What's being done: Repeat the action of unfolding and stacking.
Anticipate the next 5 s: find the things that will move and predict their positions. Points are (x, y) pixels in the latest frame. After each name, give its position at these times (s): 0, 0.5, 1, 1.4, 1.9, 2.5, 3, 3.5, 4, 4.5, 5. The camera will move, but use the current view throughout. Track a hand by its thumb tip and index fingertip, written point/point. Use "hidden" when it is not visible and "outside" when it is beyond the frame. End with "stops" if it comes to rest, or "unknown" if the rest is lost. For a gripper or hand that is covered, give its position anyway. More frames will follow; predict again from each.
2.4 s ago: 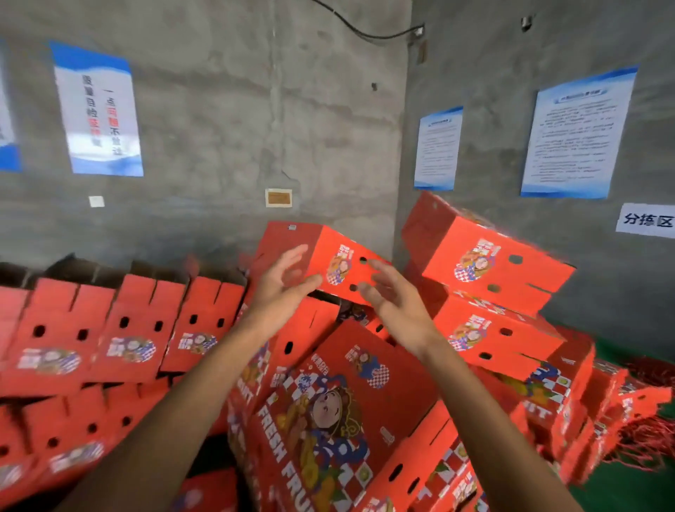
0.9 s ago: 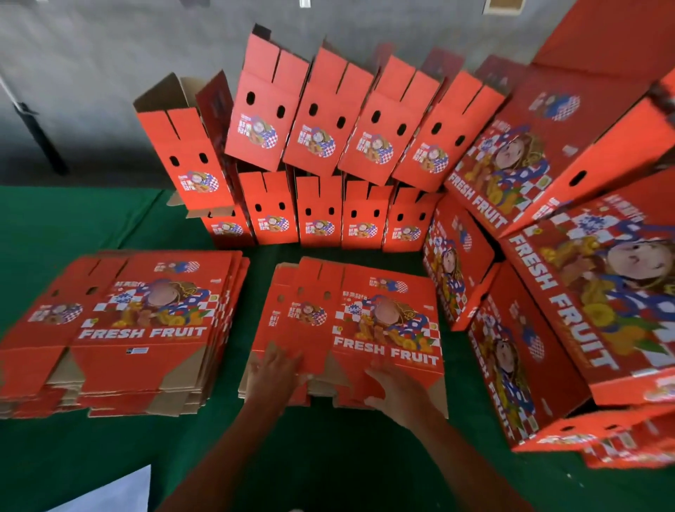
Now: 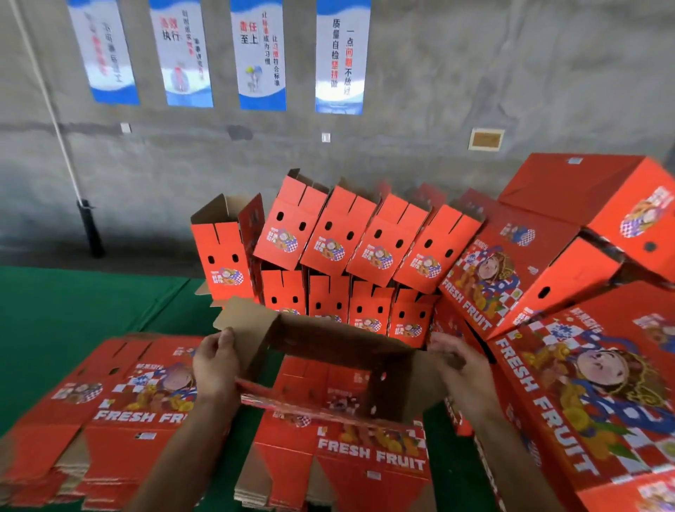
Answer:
red Fresh Fruit cardboard box: (332, 369) (348, 411) (338, 399) (341, 396) (340, 391) (345, 402) (337, 401) (323, 407) (423, 230) outside outside
left hand: (228, 328)/(235, 333) (259, 332)/(267, 322) (284, 351)/(273, 314) (292, 347)/(292, 300) (307, 348)/(307, 348) (319, 345)/(321, 328) (307, 340)/(306, 322) (287, 348)/(292, 332) (406, 289)/(392, 240) outside outside
right hand: (434, 359)/(430, 336) (435, 365)/(422, 360) (434, 346)/(421, 336) (386, 342)/(386, 335) (374, 332)/(379, 333) (360, 373)/(374, 332) (413, 365)/(399, 402) (392, 408)/(385, 431) (435, 275)/(423, 236) outside outside

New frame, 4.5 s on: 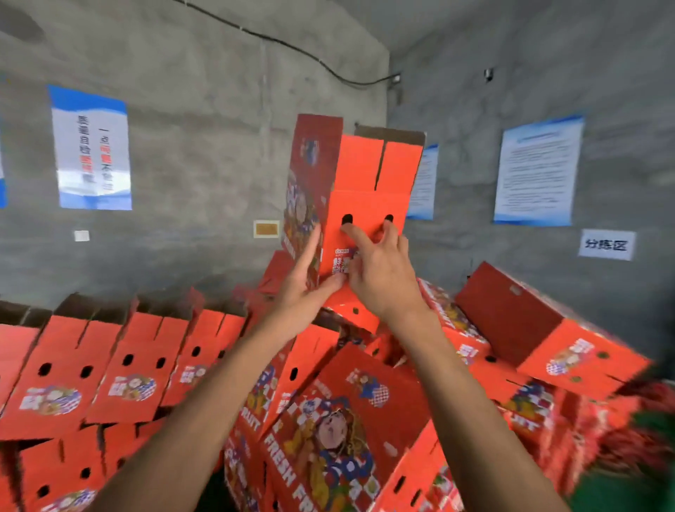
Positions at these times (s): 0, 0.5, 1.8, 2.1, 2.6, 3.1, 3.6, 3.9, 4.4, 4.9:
red Fresh Fruit cardboard box: (351, 206) (455, 244) hidden hidden hidden hidden hidden hidden hidden hidden
left hand: (343, 276)/(318, 225) (453, 276)/(430, 242) outside outside outside outside outside outside outside outside
right hand: (358, 258)/(347, 218) (458, 274)/(453, 246) outside outside outside outside outside/(74, 510) (88, 500)/(89, 465) outside outside

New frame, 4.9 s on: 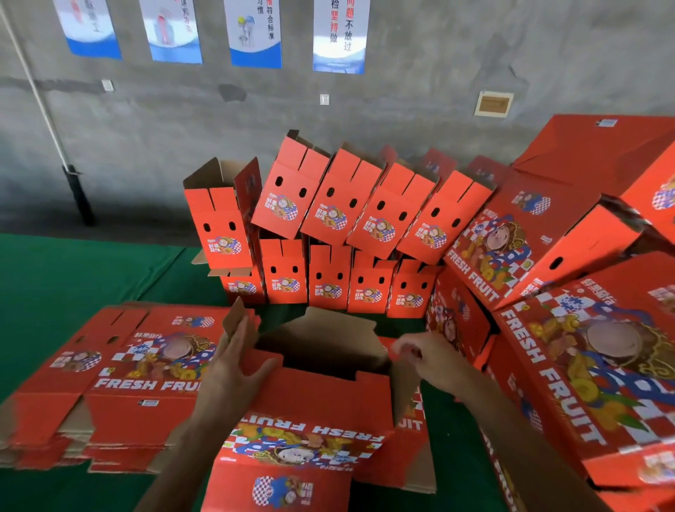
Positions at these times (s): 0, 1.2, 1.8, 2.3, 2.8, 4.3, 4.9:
red Fresh Fruit cardboard box: (311, 406) (362, 421) (363, 419) (357, 420) (348, 416) (450, 158) outside
left hand: (279, 360)/(248, 313) (320, 370)/(329, 368) (350, 418)/(337, 354) (340, 410)/(330, 351) (315, 415)/(310, 357) (403, 247)/(372, 204) outside
right hand: (406, 355)/(392, 353) (382, 383)/(390, 386) (431, 358)/(431, 384) (430, 417)/(422, 442) (419, 431)/(414, 436) (466, 244)/(453, 212) outside

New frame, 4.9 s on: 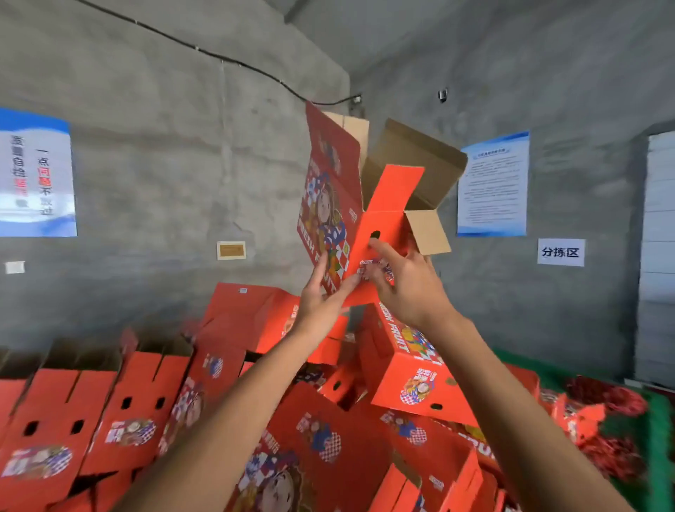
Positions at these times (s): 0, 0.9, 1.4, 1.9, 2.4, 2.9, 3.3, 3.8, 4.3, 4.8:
red Fresh Fruit cardboard box: (364, 211) (397, 297) stops
left hand: (360, 278)/(330, 250) (284, 340)/(278, 315) outside outside outside outside outside outside outside outside
right hand: (373, 266)/(372, 240) (302, 348)/(305, 318) outside outside outside outside outside outside outside outside

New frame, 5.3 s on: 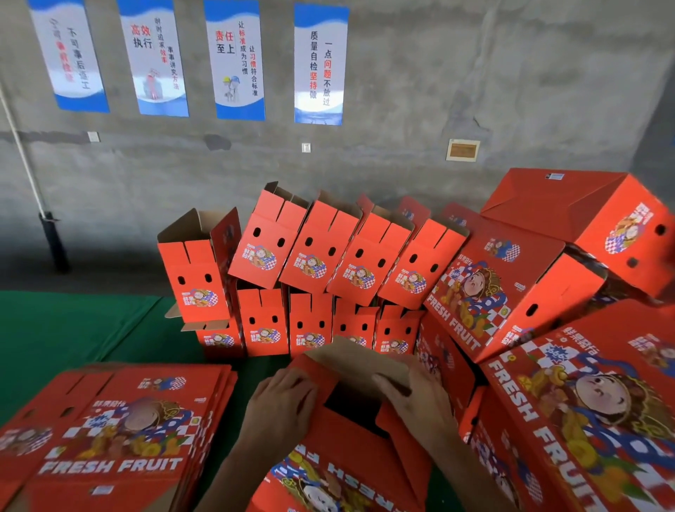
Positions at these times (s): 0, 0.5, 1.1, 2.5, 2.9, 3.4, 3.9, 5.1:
red Fresh Fruit cardboard box: (343, 438) (343, 453) (347, 454) (379, 236) (636, 39) outside outside hidden
left hand: (314, 392)/(320, 392) (333, 400)/(340, 374) (333, 386)/(328, 357) (350, 289)/(335, 246) (587, 98)/(546, 42) outside outside outside/(263, 494)
right hand: (371, 381)/(382, 357) (375, 422)/(384, 373) (417, 483)/(408, 504) (400, 294)/(375, 264) (605, 134)/(591, 88) outside outside outside

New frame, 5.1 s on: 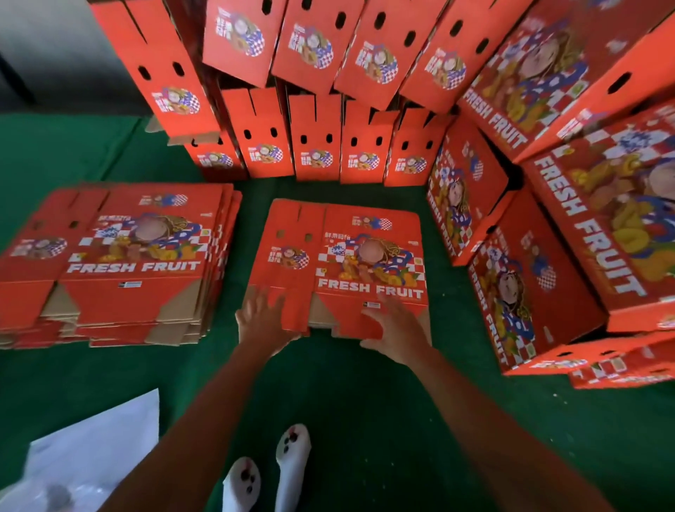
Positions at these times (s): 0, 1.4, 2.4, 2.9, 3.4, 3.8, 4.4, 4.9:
red Fresh Fruit cardboard box: (340, 269) (353, 245) (362, 242) (368, 241) (364, 245) (365, 259) (361, 262) (325, 258)
left hand: (306, 335)/(282, 287) (226, 190)/(246, 166) (313, 180)/(284, 122) (344, 196)/(344, 163) (315, 194)/(329, 136) (356, 220)/(347, 170) (346, 190)/(322, 160) (277, 197)/(262, 166)
right hand: (360, 344)/(363, 309) (386, 139)/(383, 129) (428, 146)/(434, 174) (472, 119)/(449, 170) (443, 163)/(439, 142) (399, 213)/(410, 182) (466, 213)/(440, 256) (406, 236)/(399, 252)

